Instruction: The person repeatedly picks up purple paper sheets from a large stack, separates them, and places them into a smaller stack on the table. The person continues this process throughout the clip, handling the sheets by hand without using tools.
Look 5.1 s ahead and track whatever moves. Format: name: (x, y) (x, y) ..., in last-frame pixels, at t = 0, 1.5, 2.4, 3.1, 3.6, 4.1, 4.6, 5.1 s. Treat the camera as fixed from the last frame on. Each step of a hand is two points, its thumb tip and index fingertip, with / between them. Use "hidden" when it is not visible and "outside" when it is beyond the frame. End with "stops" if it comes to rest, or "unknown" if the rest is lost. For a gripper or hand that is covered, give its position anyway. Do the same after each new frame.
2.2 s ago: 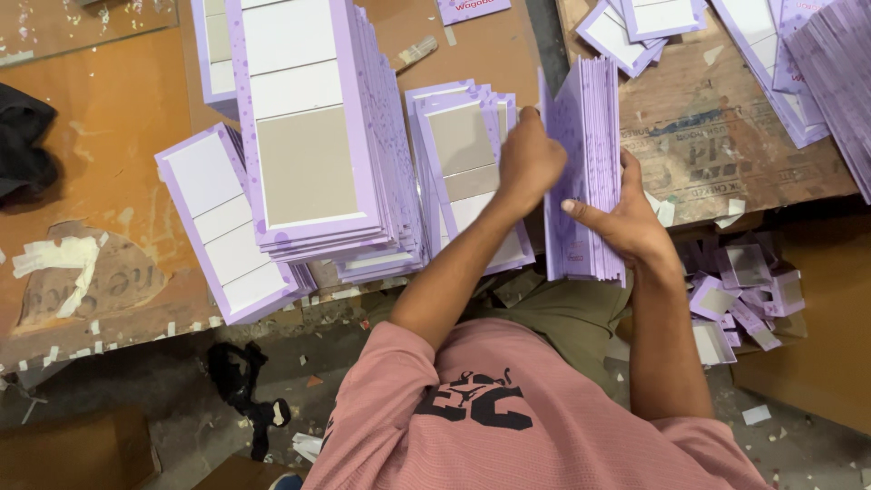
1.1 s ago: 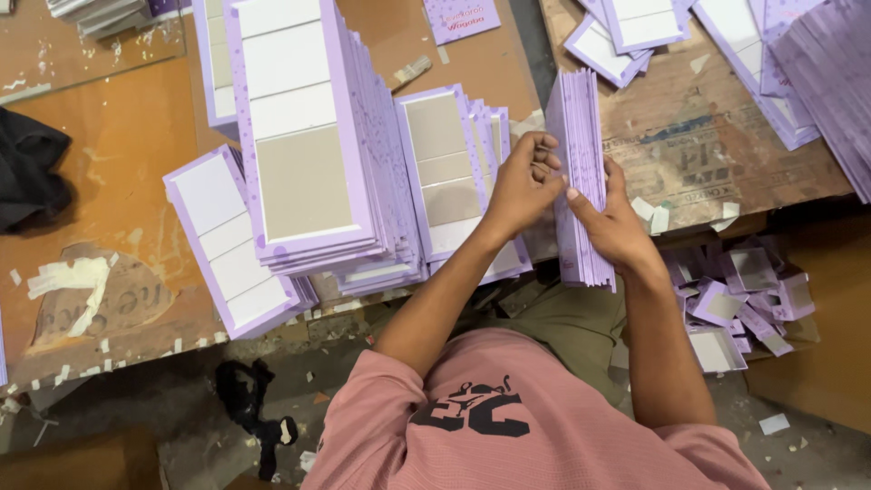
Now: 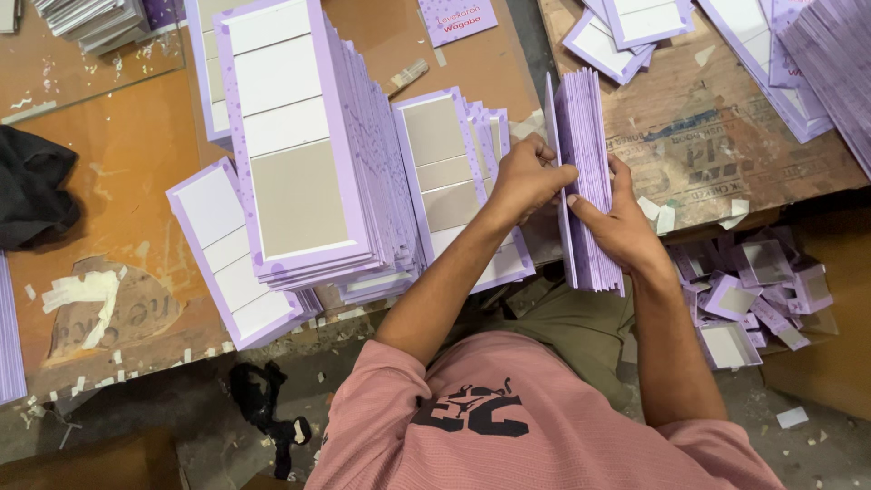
purple sheet with grey and white panels: (559, 180) (521, 181) (469, 178) (469, 178) hidden hidden hidden hidden
purple sheet with grey and white panels: hidden hidden (566, 180) (488, 158) (475, 183) stops
left hand: (573, 171)/(552, 159) (508, 170)/(493, 151) (580, 179)/(540, 134) (527, 147)/(484, 84) (576, 158)/(530, 111) (569, 163)/(547, 139) (588, 156)/(554, 121) (586, 154)/(555, 119)
right hand: (575, 201)/(607, 156) (598, 191)/(620, 151) (587, 184)/(597, 161) (584, 184)/(594, 161) (589, 183)/(593, 162) (596, 182)/(601, 161) (587, 188)/(593, 165) (584, 188)/(594, 167)

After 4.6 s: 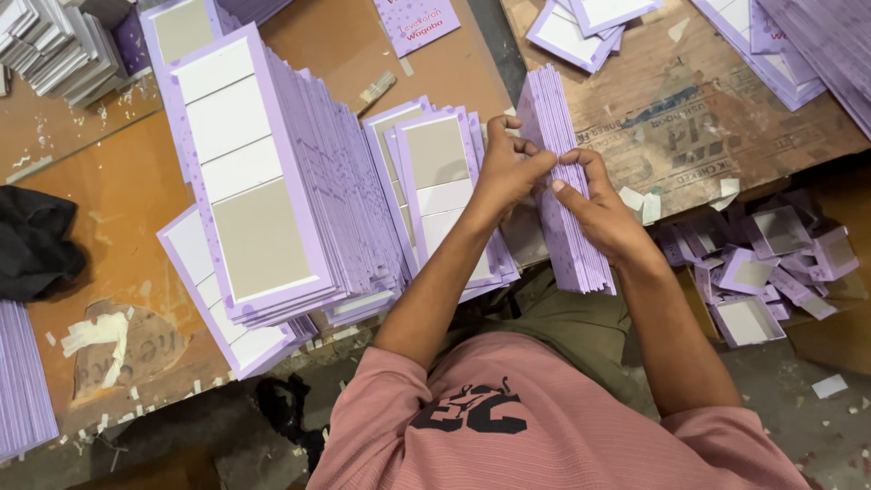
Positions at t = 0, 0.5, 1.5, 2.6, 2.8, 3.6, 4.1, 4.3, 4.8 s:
purple sheet with grey and white panels: hidden (543, 183) (543, 102) (420, 191) stops
purple sheet with two grey panels: hidden hidden hidden hidden hidden hidden (524, 187) (513, 179) (443, 188)
left hand: (553, 154)/(519, 120) (551, 151)/(516, 119) (454, 151)/(465, 109) (552, 154)/(527, 131) (552, 154)/(524, 131) (543, 146)/(531, 135) (525, 167)/(496, 130) (503, 159)/(474, 127) (477, 165)/(434, 119)

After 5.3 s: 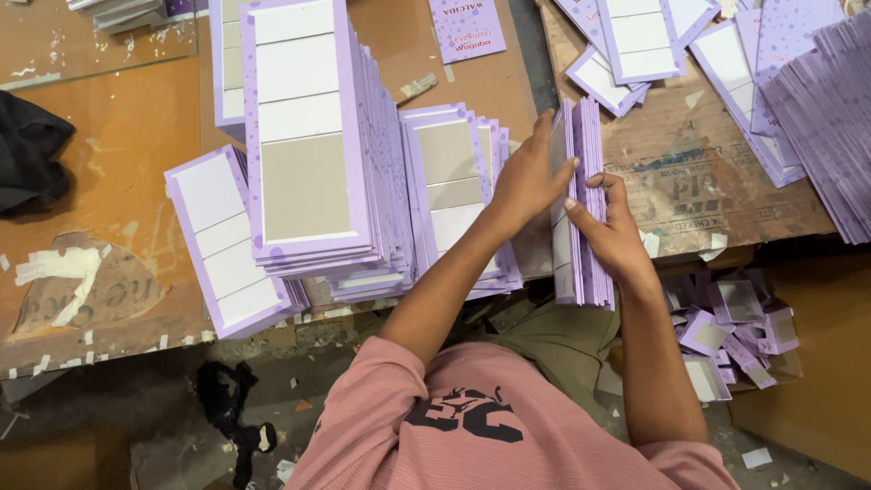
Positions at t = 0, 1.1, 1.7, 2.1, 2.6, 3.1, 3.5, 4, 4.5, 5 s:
left hand: (576, 161)/(543, 107) (567, 156)/(553, 154) (585, 175)/(551, 149) (593, 175)/(548, 140) (586, 177)/(546, 141) (582, 177)/(545, 146) (579, 177)/(551, 153) (574, 182)/(558, 158) (572, 182)/(549, 155) (576, 183)/(549, 154)
right hand: (570, 204)/(586, 185) (570, 205)/(580, 189) (584, 198)/(587, 184) (579, 198)/(583, 181) (577, 206)/(585, 186) (572, 207)/(587, 170) (570, 205)/(579, 162) (569, 202)/(581, 163) (564, 202)/(585, 183) (561, 204)/(581, 207)

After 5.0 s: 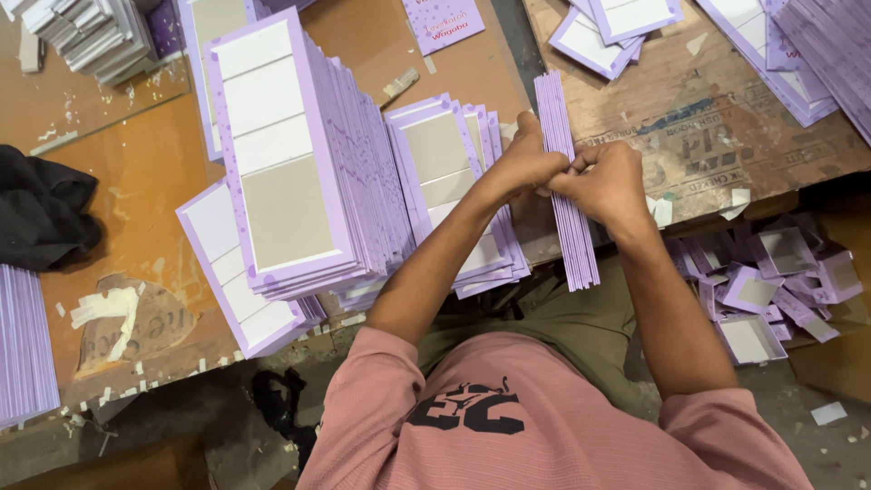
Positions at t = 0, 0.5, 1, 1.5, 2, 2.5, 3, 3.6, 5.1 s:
bundle of purple sheets: (566, 181) (568, 179) (578, 172) (582, 174) (582, 169) (586, 170) (583, 175) (577, 174) (566, 174)
purple sheet with grey and white panels: hidden hidden hidden hidden hidden hidden hidden (544, 175) (512, 193)
left hand: (564, 157)/(535, 130) (562, 155)/(537, 131) (573, 163)/(550, 138) (577, 162)/(554, 134) (582, 149)/(554, 105) (576, 151)/(552, 110) (565, 147)/(542, 123) (545, 117)/(515, 84) (528, 279)/(525, 254)
right hand: (550, 182)/(571, 182) (546, 182)/(576, 185) (571, 173)/(594, 176) (572, 185)/(591, 173) (576, 186)/(593, 179) (576, 185)/(590, 178) (572, 186)/(590, 183) (564, 188)/(584, 186) (557, 191)/(575, 186)

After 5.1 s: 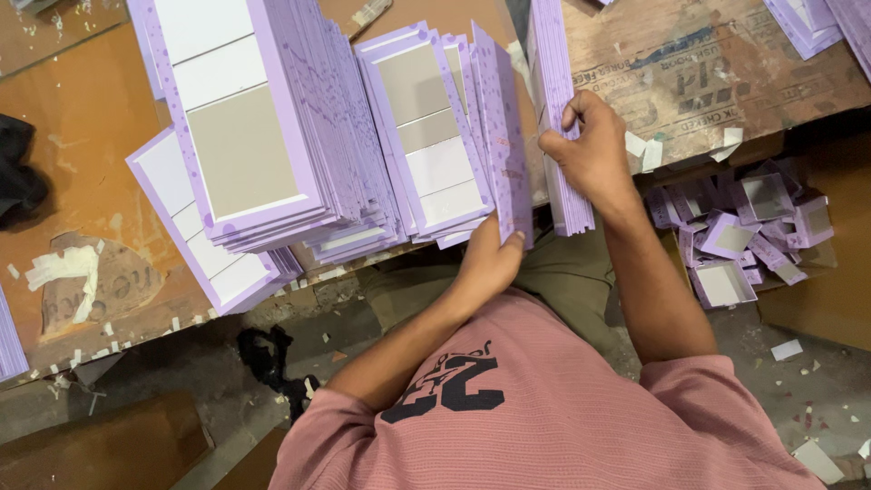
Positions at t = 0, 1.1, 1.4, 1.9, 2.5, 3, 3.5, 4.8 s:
bundle of purple sheets: (561, 116) (553, 113) (561, 111) (560, 111) (564, 145) (557, 118) (556, 124) (564, 122)
purple sheet with grey and white panels: (502, 136) (407, 137) (407, 137) (407, 137) (407, 137) (407, 137) (407, 137) hidden
purple sheet with three grey panels: hidden hidden hidden (505, 82) (540, 83) (454, 89) (434, 107) (425, 135)
left hand: (517, 232)/(513, 206) (542, 158)/(505, 121) (562, 155)/(520, 118) (515, 169)/(491, 111) (480, 143)/(480, 108) (412, 130)/(387, 114) (519, 201)/(518, 139) (550, 157)/(531, 140)
right hand: (550, 135)/(570, 129) (546, 135)/(558, 120) (556, 129)/(574, 90) (560, 128)/(578, 88) (559, 132)/(581, 87) (556, 132)/(575, 95) stops

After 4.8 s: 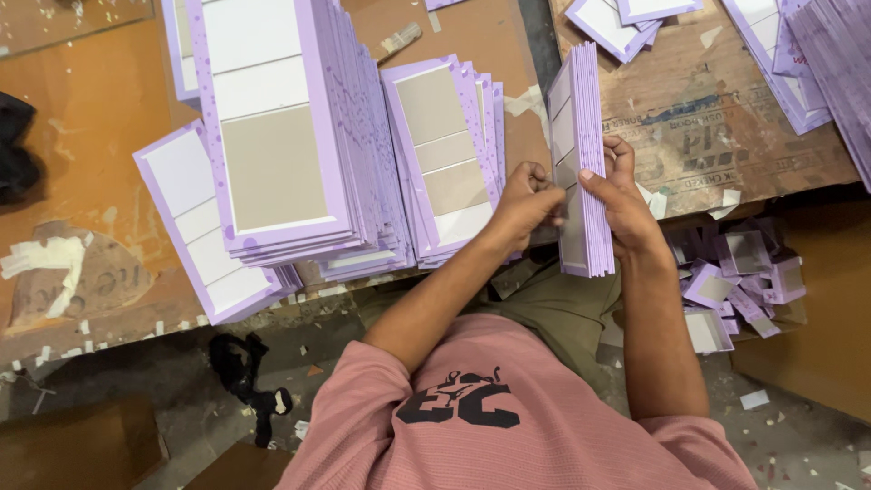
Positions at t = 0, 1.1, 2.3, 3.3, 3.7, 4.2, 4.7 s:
purple sheet with two grey panels: hidden (547, 169) (453, 146) (441, 164) (441, 164) (441, 164) hidden
purple sheet with grey and white panels: hidden hidden hidden hidden (574, 161) (516, 112) (447, 173)
left hand: (565, 191)/(547, 173) (549, 187)/(529, 158) (530, 209)/(511, 197) (592, 190)/(573, 166) (594, 176)/(574, 158) (518, 163)/(503, 111) (550, 169)/(505, 108)

